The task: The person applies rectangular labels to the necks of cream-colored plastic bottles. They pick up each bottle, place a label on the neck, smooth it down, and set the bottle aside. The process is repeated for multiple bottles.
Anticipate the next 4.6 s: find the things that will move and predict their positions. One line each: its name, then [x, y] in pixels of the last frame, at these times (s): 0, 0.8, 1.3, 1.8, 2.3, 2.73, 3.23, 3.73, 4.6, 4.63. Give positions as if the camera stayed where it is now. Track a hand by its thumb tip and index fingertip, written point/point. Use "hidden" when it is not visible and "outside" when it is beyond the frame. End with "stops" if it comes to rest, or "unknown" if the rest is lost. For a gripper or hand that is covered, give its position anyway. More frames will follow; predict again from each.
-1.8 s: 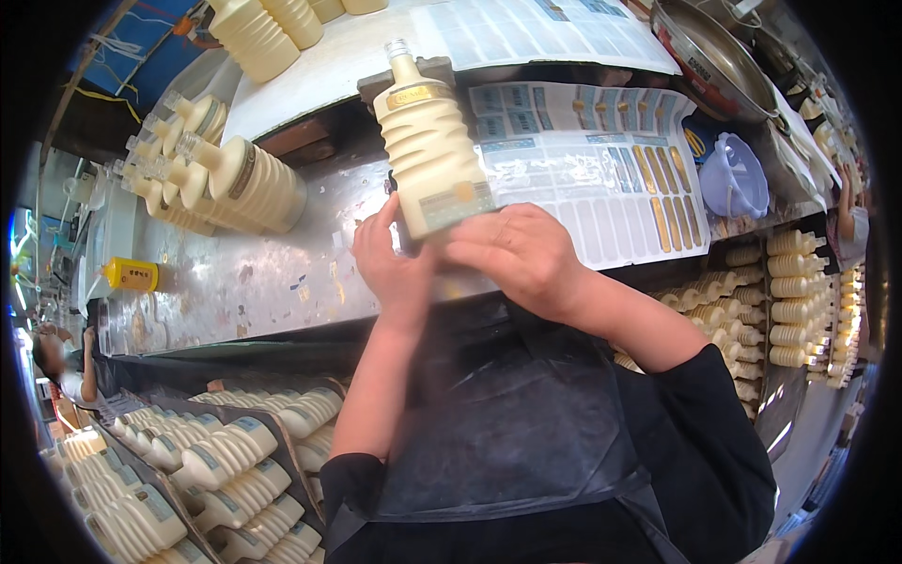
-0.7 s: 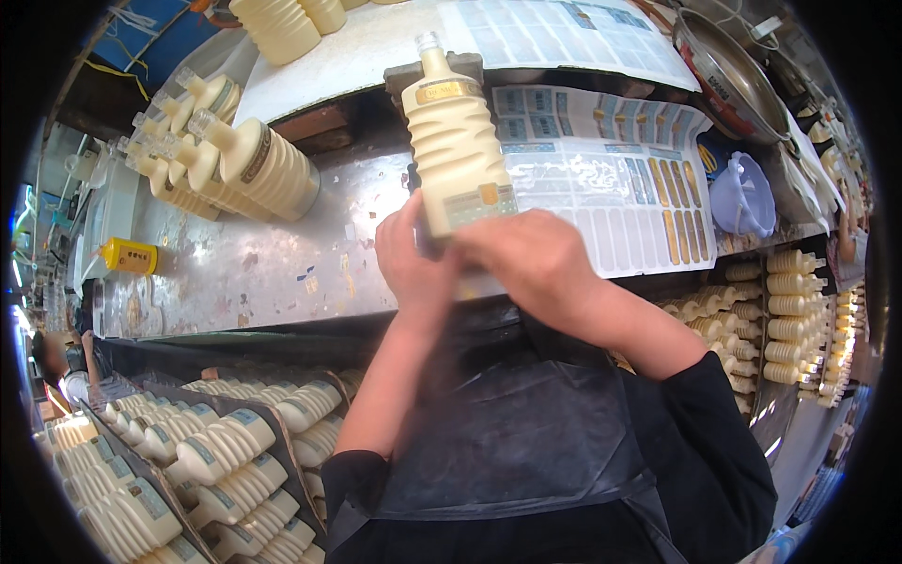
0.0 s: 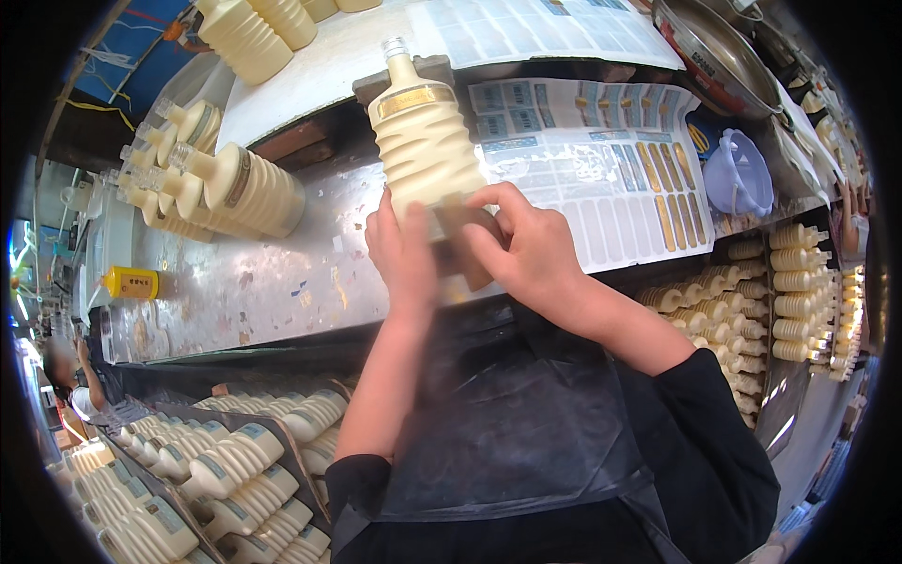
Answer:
cream ribbed bottle: [426, 152] [424, 155] [424, 154] [430, 153] [427, 147] [428, 155] [433, 169] [422, 181] [173, 293] [169, 288]
brown flat scraper: [469, 237] [498, 225] [506, 198] [471, 244] [431, 211] [461, 193] [453, 113] [433, 170] [525, 109] [521, 102]
left hand: [414, 206]/[391, 188] [447, 237]/[389, 191] [435, 232]/[386, 192] [442, 233]/[390, 191] [436, 227]/[393, 188] [427, 227]/[372, 184] [381, 105]/[393, 102] [389, 106]/[390, 98] [145, 277]/[143, 294] [141, 274]/[139, 291]
right hand: [475, 227]/[478, 204] [507, 205]/[509, 190] [515, 186]/[510, 164] [496, 248]/[491, 239] [450, 256]/[428, 234] [477, 200]/[472, 169] [461, 100]/[467, 83] [484, 158]/[473, 129] [505, 69]/[492, 85] [490, 59]/[485, 81]

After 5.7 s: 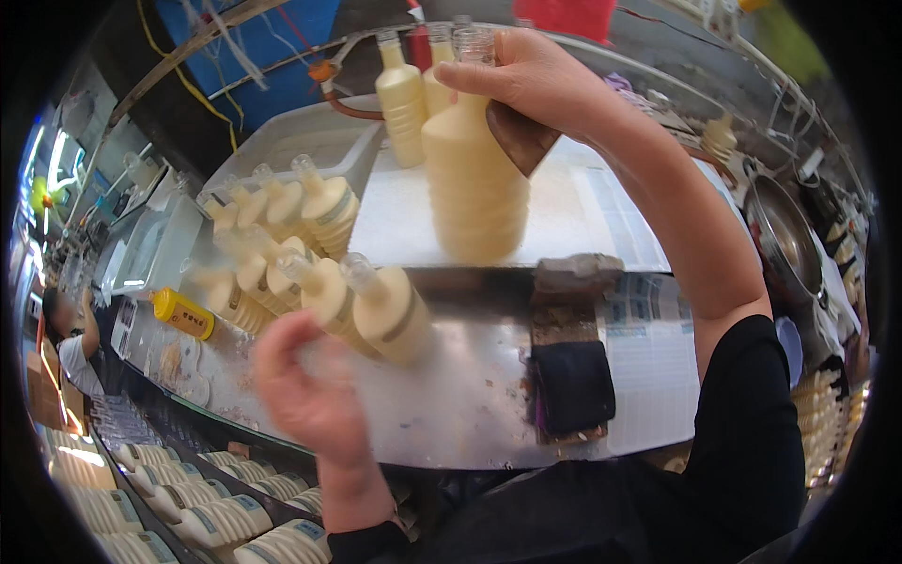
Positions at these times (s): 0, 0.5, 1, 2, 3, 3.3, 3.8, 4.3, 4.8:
cream ribbed bottle: [476, 176] [575, 340] [558, 343] [588, 350] stops
brown flat scraper: [519, 137] [638, 329] [653, 426] [659, 410] [680, 437] [687, 448] [645, 371] [637, 358] [632, 358]
narrow blue-gray label strip: hidden hidden [701, 356] [679, 349] [673, 417] [685, 414] [606, 314] [591, 306] [588, 304]
left hand: [329, 337]/[269, 306] [593, 355]/[559, 309] [577, 357]/[528, 306] [655, 421]/[668, 399] [657, 408]/[653, 413] [665, 413]/[659, 410] [576, 314]/[571, 302] [559, 297]/[550, 285] [557, 296]/[548, 287]
right hand: [437, 76]/[465, 96] [597, 282]/[607, 247] [646, 383]/[643, 377] [670, 379]/[665, 354] [644, 448]/[650, 433] [678, 408]/[673, 383] [620, 311]/[616, 316] [610, 299]/[611, 307] [607, 299]/[608, 306]

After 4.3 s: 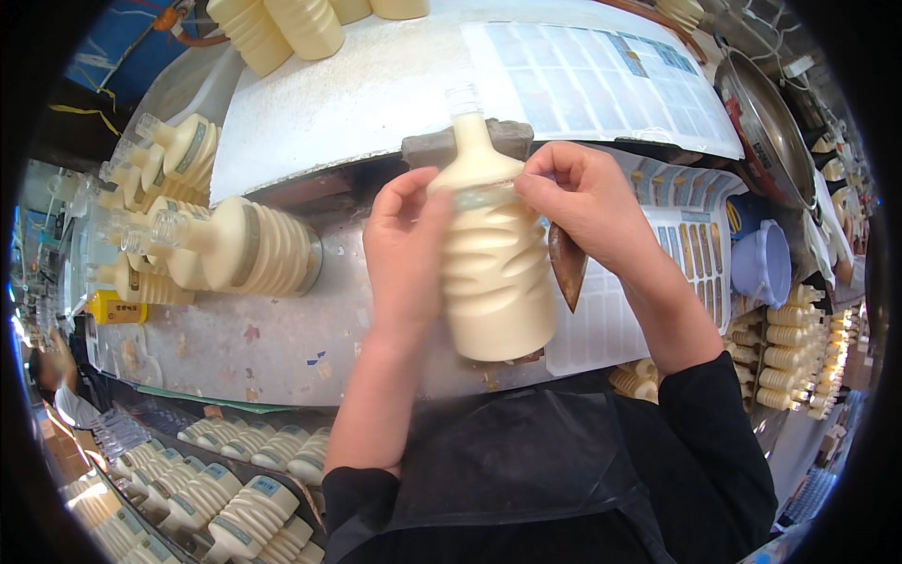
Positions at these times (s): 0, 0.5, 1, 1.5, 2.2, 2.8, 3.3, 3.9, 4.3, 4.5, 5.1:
brown flat scraper: [567, 264] [560, 264] [573, 254] [571, 246] [555, 250] [555, 281] [572, 293] stops
narrow blue-gray label strip: [482, 196] [477, 194] [485, 192] [487, 194] [480, 193] [471, 204] [484, 221] [495, 216] [494, 218] [493, 224] [483, 220]
left hand: [441, 188]/[433, 173] [437, 187]/[432, 175] [433, 190]/[428, 177] [423, 192]/[422, 179] [410, 193]/[416, 179] [392, 210]/[406, 181] [388, 223]/[401, 188] [417, 218]/[420, 188] [418, 219]/[419, 189] [402, 226]/[411, 191] [383, 221]/[404, 185]
right hand: [517, 183]/[523, 193] [513, 183]/[517, 192] [524, 177]/[528, 186] [529, 168]/[528, 175] [517, 167]/[505, 172] [527, 189]/[497, 176] [539, 203]/[510, 181] [537, 193]/[510, 175] [535, 198]/[510, 181] [549, 197]/[512, 181] [547, 200]/[508, 178]

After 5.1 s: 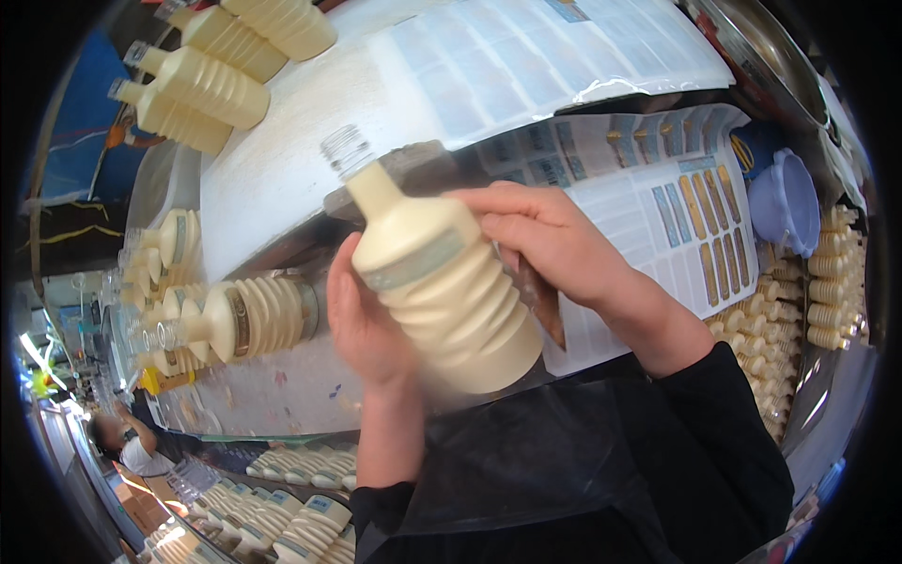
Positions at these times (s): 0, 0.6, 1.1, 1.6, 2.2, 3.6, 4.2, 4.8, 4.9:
cream ribbed bottle: [443, 293] [459, 281] [460, 296] [457, 279] [489, 326] [465, 255] [450, 280] [443, 278] [443, 278]
brown flat scraper: [543, 302] [542, 237] [354, 173] [452, 133] [333, 192] hidden [435, 143] [630, 57] [616, 48]
narrow blue-gray label strip: [416, 261] [437, 220] [406, 239] [432, 220] hidden [460, 198] [412, 220] [406, 223] [404, 225]
left hand: [338, 275]/[353, 231] [356, 250]/[380, 210] [391, 242]/[381, 212] [397, 251]/[377, 215] [458, 258]/[393, 204] [362, 247]/[383, 215] [369, 248]/[370, 221] [502, 360]/[406, 310] [494, 355]/[405, 311]
right hand: [486, 214]/[445, 199] [509, 152]/[473, 174] [373, 175]/[365, 129] [463, 131]/[458, 90] [358, 220]/[329, 177] [321, 211]/[326, 193] [464, 152]/[445, 112] [625, 13]/[627, 19] [614, 6]/[614, 4]

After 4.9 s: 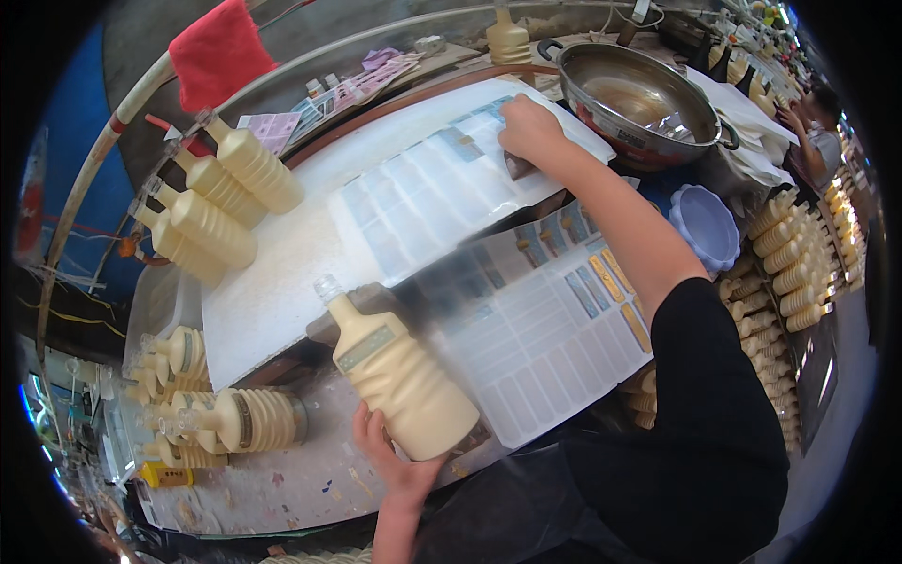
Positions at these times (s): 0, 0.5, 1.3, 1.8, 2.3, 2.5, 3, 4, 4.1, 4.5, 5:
brown flat scraper: [517, 164] [575, 221] [500, 444] [499, 438] [499, 433] [500, 436] stops
narrow blue-gray label strip: [365, 347] [368, 347] [366, 333] stops
rectangular blue barcode label: hidden [527, 159] [433, 404] [430, 416] stops
left hand: [455, 441]/[372, 410] [449, 440]/[372, 411] [439, 438]/[370, 404] [405, 409]/[367, 386] [425, 423]/[367, 398] stops
right hand: [508, 127]/[510, 123] [549, 175]/[542, 167] [462, 407]/[449, 398] [466, 450]/[454, 442] [438, 410]/[448, 356] stops

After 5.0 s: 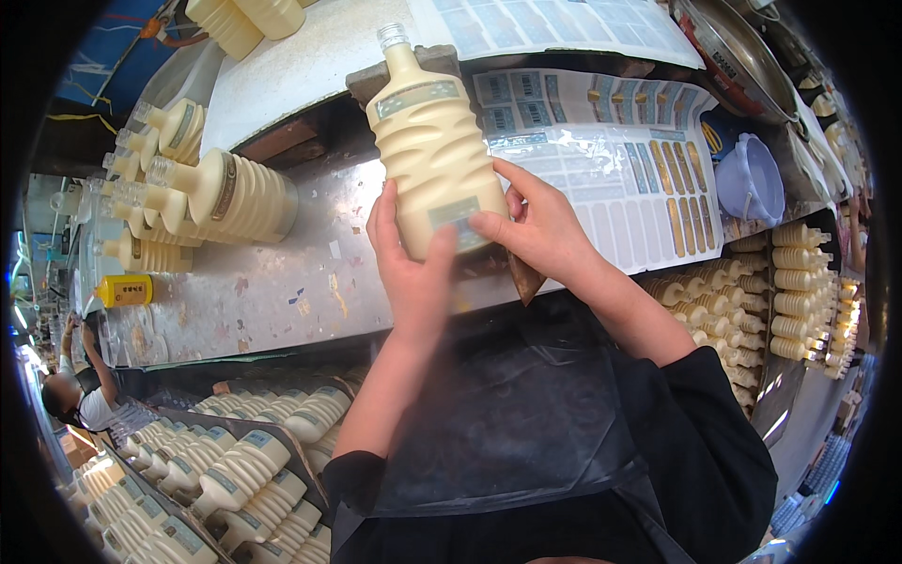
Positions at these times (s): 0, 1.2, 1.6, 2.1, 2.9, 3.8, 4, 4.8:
brown flat scraper: [526, 276] [501, 192] [446, 217] [428, 258] [506, 185] [448, 245] [483, 227] [465, 87]
rectangular blue barcode label: [457, 223] [464, 224] [458, 209] [465, 205] [460, 221] [467, 215] [454, 229] [473, 224]
left hand: [447, 228]/[392, 184] [433, 210]/[389, 184] [400, 210]/[390, 186] [384, 224]/[403, 197] [445, 239]/[392, 202] [451, 249]/[399, 204] [453, 249]/[397, 209] [454, 247]/[404, 210]
right hand: [470, 220]/[488, 159] [506, 199]/[507, 159] [475, 253]/[450, 242] [442, 268]/[436, 258] [508, 191]/[505, 162] [464, 263]/[446, 240] [481, 230]/[486, 197] [471, 80]/[475, 65]

